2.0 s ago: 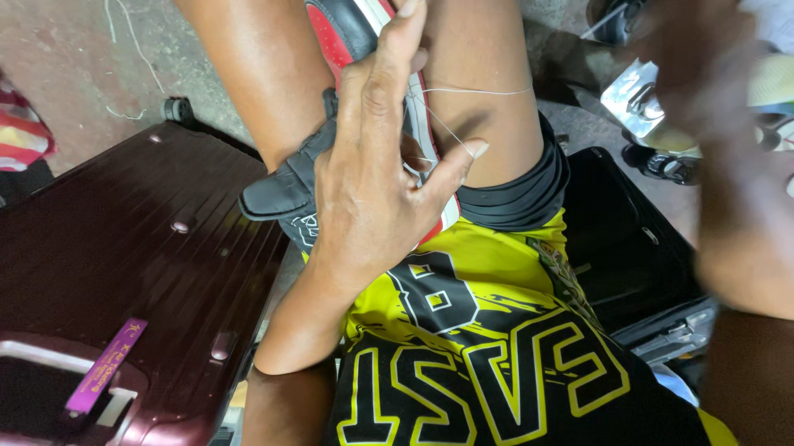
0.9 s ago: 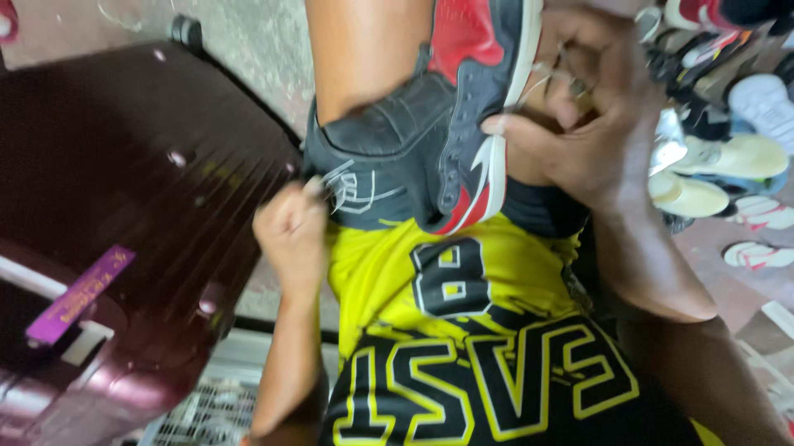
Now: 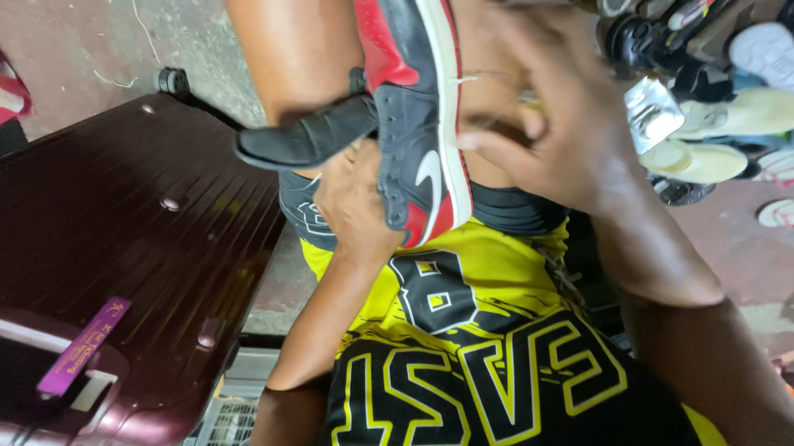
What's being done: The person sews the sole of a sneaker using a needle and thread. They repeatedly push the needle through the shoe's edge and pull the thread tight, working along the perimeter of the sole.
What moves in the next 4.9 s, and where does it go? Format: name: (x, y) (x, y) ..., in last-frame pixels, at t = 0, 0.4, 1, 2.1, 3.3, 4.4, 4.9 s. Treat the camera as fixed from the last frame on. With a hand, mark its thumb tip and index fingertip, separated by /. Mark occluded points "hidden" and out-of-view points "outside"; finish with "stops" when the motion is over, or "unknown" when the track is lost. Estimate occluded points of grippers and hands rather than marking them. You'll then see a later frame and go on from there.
wooden-handled sewing awl: (528, 98) (551, 99) (461, 75) (641, 35) (431, 59) (513, 48) (528, 47)
white sewing thread: (469, 79) (475, 90) (447, 86) (488, 43) (522, 30) hidden (298, 199)
left hand: (406, 159)/(388, 145) (345, 157)/(347, 188) (382, 131)/(350, 185) (428, 168)/(424, 133) (413, 169)/(418, 133) (303, 165)/(280, 141) (262, 201)/(238, 183)
right hand: (469, 129)/(499, 43) (496, 99)/(514, 94) (412, 56)/(446, 82) outside (464, 77)/(452, 60) (489, 56)/(497, 53) (499, 55)/(499, 46)

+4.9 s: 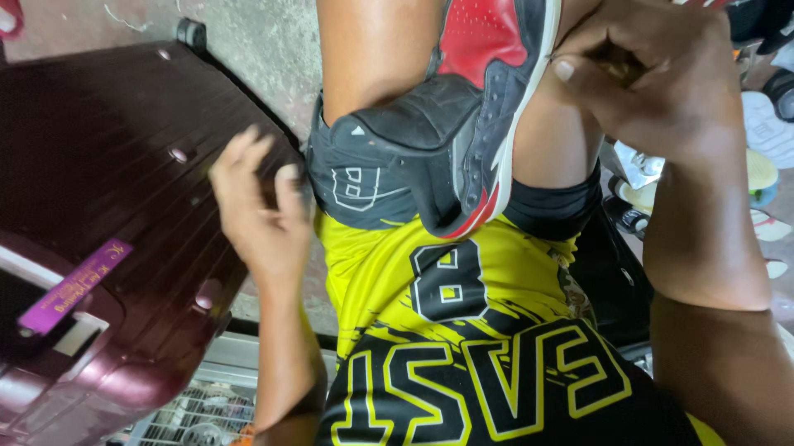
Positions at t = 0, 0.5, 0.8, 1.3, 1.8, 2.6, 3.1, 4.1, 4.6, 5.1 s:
red and black sneaker: (478, 105) (490, 107) (493, 94) (472, 92) (457, 101) (457, 98) (503, 86) (478, 64) (495, 62) (499, 60)
wooden-handled sewing awl: (602, 59) (631, 71) (636, 60) (546, 59) (542, 68) hidden hidden (635, 122) (654, 108) (674, 94)
white sewing thread: (333, 173) (391, 161) (430, 167) (390, 161) (515, 65) (537, 50) (555, 54) (544, 132) (577, 109) (546, 93)
left hand: (295, 169)/(275, 145) (361, 186)/(355, 184) (408, 170)/(432, 169) (469, 91)/(497, 84) (448, 112)/(473, 97) (439, 118)/(451, 92) (491, 179)/(475, 154) (539, 154)/(567, 29) (553, 171)/(576, 20) (563, 163)/(574, 14)
right hand: (570, 63)/(573, 54) (599, 70)/(596, 65) (599, 66)/(585, 58) (563, 67)/(561, 52) (570, 78)/(574, 69) (559, 88)/(615, 66) (610, 95)/(690, 107) (561, 126)/(582, 119) unknown

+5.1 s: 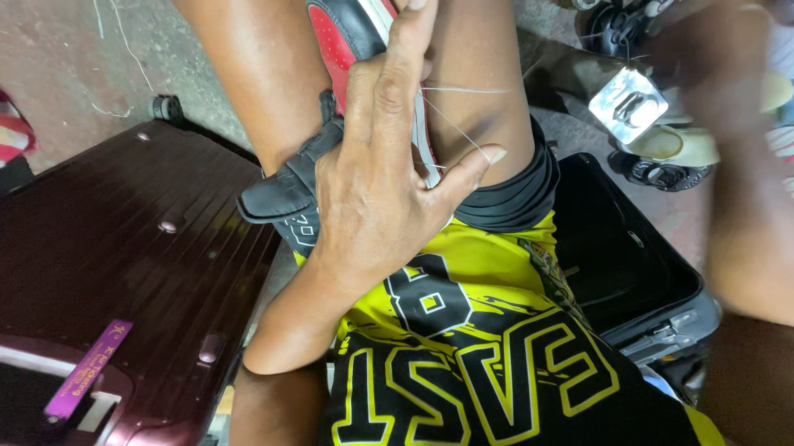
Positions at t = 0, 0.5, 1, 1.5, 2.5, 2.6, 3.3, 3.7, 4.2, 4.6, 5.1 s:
red and black sneaker: (366, 93) (379, 115) (398, 124) (396, 123) (394, 113) (391, 113) (388, 114) (389, 105) (432, 99) (421, 109) (449, 116)
wooden-handled sewing awl: (575, 66) (591, 46) (504, 81) (490, 79) (512, 113) (510, 97) (439, 77) (475, 82) (513, 87) (512, 91) (526, 59)
white sewing thread: (457, 94) (476, 66) (470, 82) (461, 70) (450, 70) (453, 65) (503, 22) (423, 83) (347, 140) (295, 179) (245, 180)
left hand: (480, 164)/(400, 41) (340, 236)/(346, 218) (321, 210)/(312, 248) (291, 246)/(265, 245) (341, 157)/(329, 207) (341, 162)/(330, 200) (381, 160)/(370, 181) (395, 189)/(394, 165) (462, 177)/(449, 153) (426, 156)/(423, 110) (218, 216)/(204, 207)
right hand: (649, 19)/outside (676, 20)/outside (446, 129)/(478, 34) (432, 111)/(457, 42) (469, 147)/(467, 27) (464, 132)/(475, 47) (387, 51)/(424, 76) (421, 48)/(451, 36) (454, 115)/(478, 47) (467, 90)/(501, 89) (477, 71)/(483, 31)

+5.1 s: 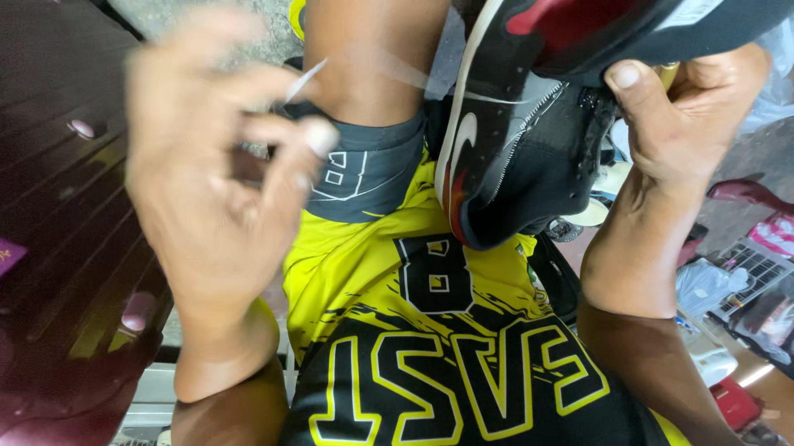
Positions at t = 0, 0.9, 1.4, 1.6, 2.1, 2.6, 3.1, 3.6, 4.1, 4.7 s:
red and black sneaker: (546, 105) (537, 119) (574, 144) (577, 139) (540, 132) (533, 148) (519, 130) (474, 120) (445, 108) (445, 98)
wooden-handled sewing awl: (664, 74) (652, 71) (667, 19) outside (647, 4) (646, 50) (645, 43) (515, 50) hidden hidden
white sewing thread: (397, 74) (400, 111) (477, 117) (478, 128) (477, 169) (469, 200) (451, 173) (447, 106) (488, 92) (530, 79)
left hand: (324, 112)/(310, 89) (546, 214)/(456, 23) (508, 205)/(474, 88) (512, 216)/(481, 100) (501, 238)/(477, 140) (491, 258)/(489, 203) (460, 219)/(446, 148) (487, 198)/(450, 100) (404, 162)/(431, 98) (412, 111)/(392, 131)
right hand: (614, 69)/(619, 36) (608, 63)/(616, 64) outside/(666, 23) outside/(665, 38) (581, 36)/(653, 63) (576, 96)/(673, 99) (570, 73)/(654, 97) (466, 69)/(502, 65) unknown

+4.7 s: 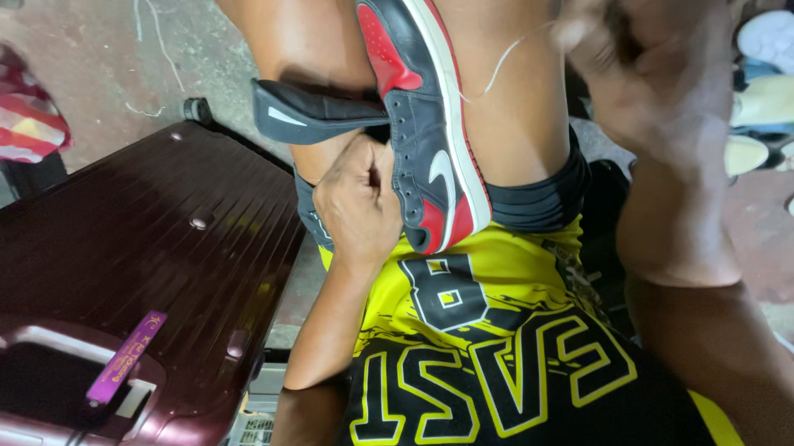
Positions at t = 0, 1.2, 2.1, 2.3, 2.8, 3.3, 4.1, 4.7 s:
red and black sneaker: (419, 121) (431, 144) (425, 150) (426, 148) (431, 146) (430, 148) (453, 157) (496, 152)
wooden-handled sewing awl: hidden (476, 78) (485, 117) (485, 117) (465, 102) (499, 102) (553, 103) (629, 114)
white sewing thread: (496, 72) (566, 50) (509, 78) (509, 78) (509, 78) (451, 141) (373, 226) (330, 219)
left hand: (391, 144)/(379, 167) (408, 167)/(385, 204) (421, 189)/(433, 162) (425, 190)/(439, 165) (432, 187)/(447, 163) (427, 179)/(440, 155) (343, 238)/(358, 233) (387, 227)/(374, 227)
right hand: (546, 53)/(563, 52) (438, 63)/(461, 87) (508, 121)/(478, 104) (516, 125)/(481, 106) (509, 114)/(492, 108) (501, 115)/(496, 102) (535, 103)/(540, 100) (603, 111)/(599, 108)

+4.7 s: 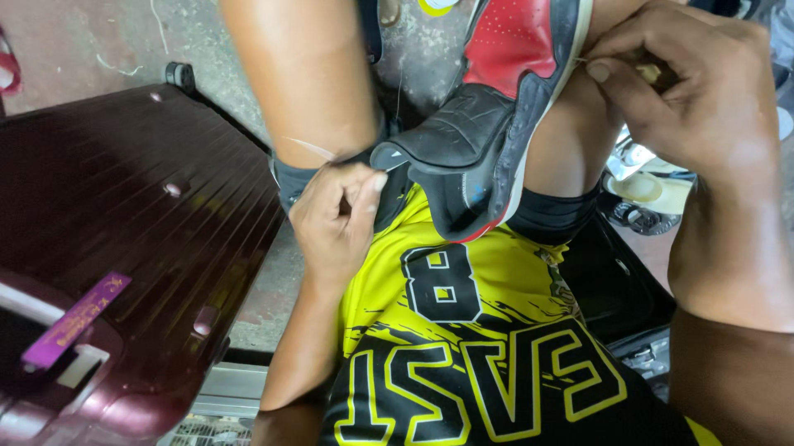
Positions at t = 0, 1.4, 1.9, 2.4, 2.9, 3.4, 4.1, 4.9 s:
red and black sneaker: (502, 105) (437, 113) (439, 111) (441, 111) (453, 90) (470, 85) (467, 77) (470, 69)
wooden-handled sewing awl: (639, 71) (494, 57) (533, 40) (572, 23) (613, 4) (552, 81) (532, 90) hidden
white sewing thread: (323, 152) (294, 173) (292, 171) (503, 45) (541, 41) (552, 68) (504, 85) (547, 40)
left hand: (380, 175)/(366, 174) (436, 110)/(460, 96) (441, 126)/(463, 104) (437, 122)/(463, 103) (418, 186)/(413, 158) (559, 74)/(564, 48) (524, 122)/outside (530, 123)/outside
right hand: (613, 68)/(611, 63) (533, 59)/(539, 53) (518, 74)/(525, 62) (500, 74)/(563, 48) (585, 81)/(645, 63) (561, 107)/(607, 96) (517, 93)/(538, 82) unknown

